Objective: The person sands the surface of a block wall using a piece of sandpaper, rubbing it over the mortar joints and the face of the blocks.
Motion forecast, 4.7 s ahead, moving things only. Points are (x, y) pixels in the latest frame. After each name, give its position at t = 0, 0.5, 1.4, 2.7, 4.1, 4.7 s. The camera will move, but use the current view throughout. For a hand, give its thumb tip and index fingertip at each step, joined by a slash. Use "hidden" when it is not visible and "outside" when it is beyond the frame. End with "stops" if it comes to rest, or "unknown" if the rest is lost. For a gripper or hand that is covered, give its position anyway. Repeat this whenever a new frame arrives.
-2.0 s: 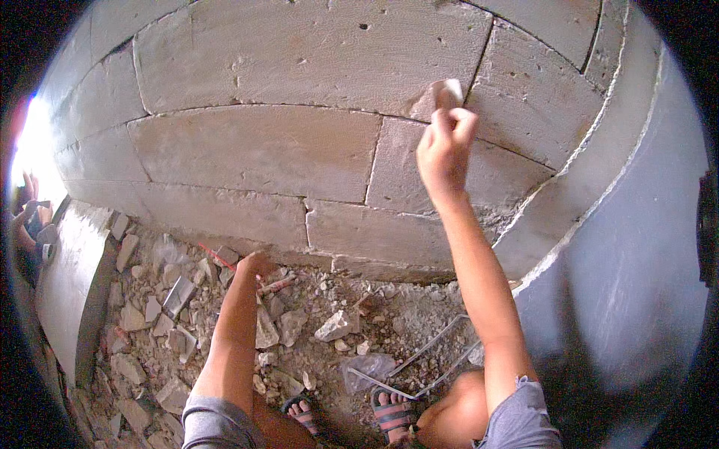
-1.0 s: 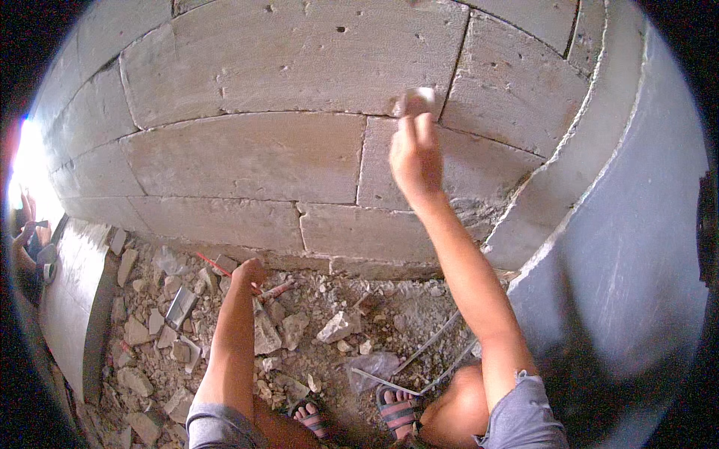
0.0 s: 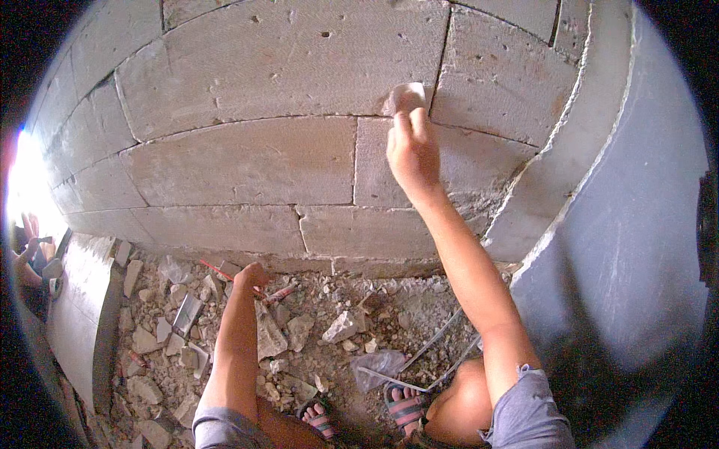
piece of sandpaper: (407, 98) (397, 96) (407, 92) (396, 92) (384, 101) (386, 105)
right hand: (394, 128)/(398, 96) (386, 124)/(390, 94) (395, 125)/(398, 105) (389, 123)/(391, 96) (382, 122)/(383, 95) (380, 130)/(383, 102)

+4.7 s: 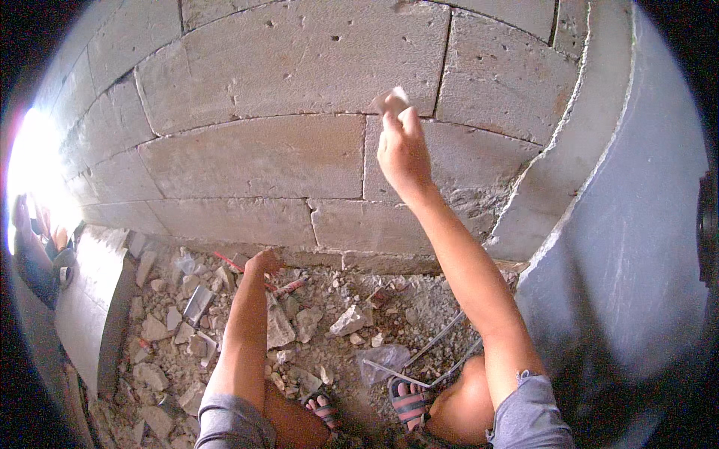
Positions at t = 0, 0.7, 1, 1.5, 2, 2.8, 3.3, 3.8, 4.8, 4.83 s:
piece of sandpaper: (392, 101) (382, 106) (392, 97) (387, 115) (387, 103) (400, 95) (406, 82) (347, 116) (405, 90) (403, 92)
right hand: (386, 125)/(389, 98) (383, 126)/(382, 98) (388, 119)/(390, 93) (384, 127)/(387, 105) (391, 123)/(389, 95) (399, 124)/(393, 93) (396, 112)/(394, 84) (358, 138)/(348, 117) (407, 104)/(401, 80) (406, 106)/(399, 82)

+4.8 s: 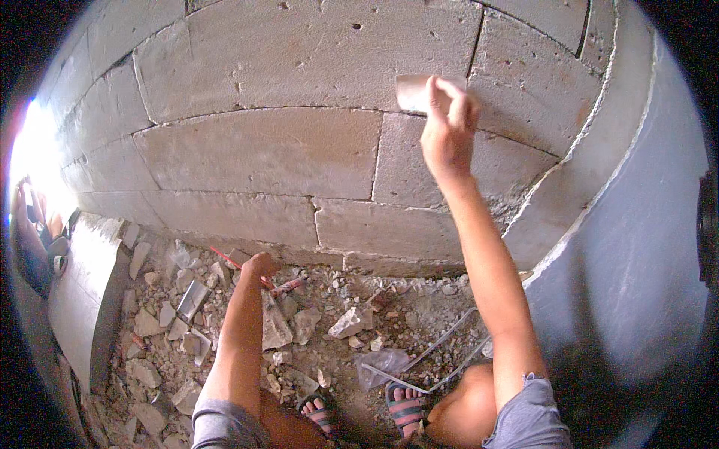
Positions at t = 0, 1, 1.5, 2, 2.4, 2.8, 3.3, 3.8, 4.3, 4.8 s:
piece of sandpaper: (425, 94) (395, 111) (440, 91) (498, 67) (549, 94) (534, 81) (522, 78) (530, 84) (535, 81) (505, 80)
right hand: (426, 109)/(421, 84) (394, 136)/(397, 126) (421, 123)/(422, 118) (488, 93)/(488, 95) (541, 111)/(546, 102) (525, 108)/(522, 84) (534, 104)/(520, 82) (541, 109)/(525, 89) (533, 107)/(527, 85) (503, 105)/(505, 84)

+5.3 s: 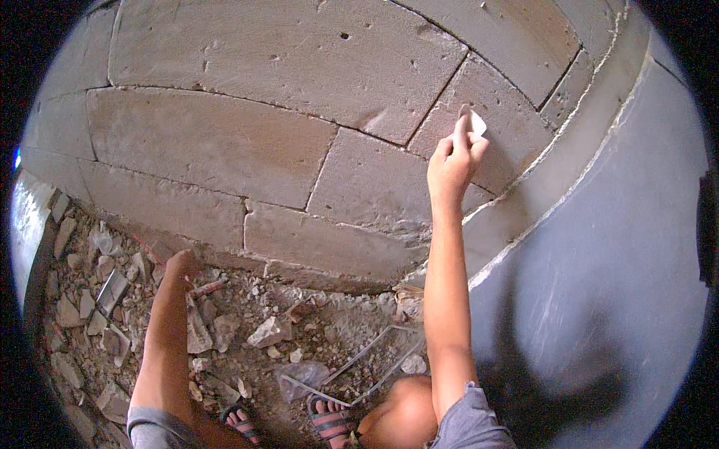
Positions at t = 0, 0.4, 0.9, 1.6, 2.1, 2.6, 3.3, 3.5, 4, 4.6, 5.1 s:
piece of sandpaper: (472, 120) (491, 110) (484, 103) (474, 84) (517, 169) (391, 160) (440, 145) (402, 146) (431, 139) (393, 151) (482, 176)
right hand: (448, 139)/(463, 114) (465, 126)/(481, 105) (460, 116)/(472, 94) (461, 116)/(473, 89) (515, 170)/(518, 166) (380, 183)/(383, 166) (419, 163)/(432, 144) (384, 174)/(392, 150) (411, 163)/(422, 143) (387, 176)/(389, 153) (463, 185)/(466, 175)

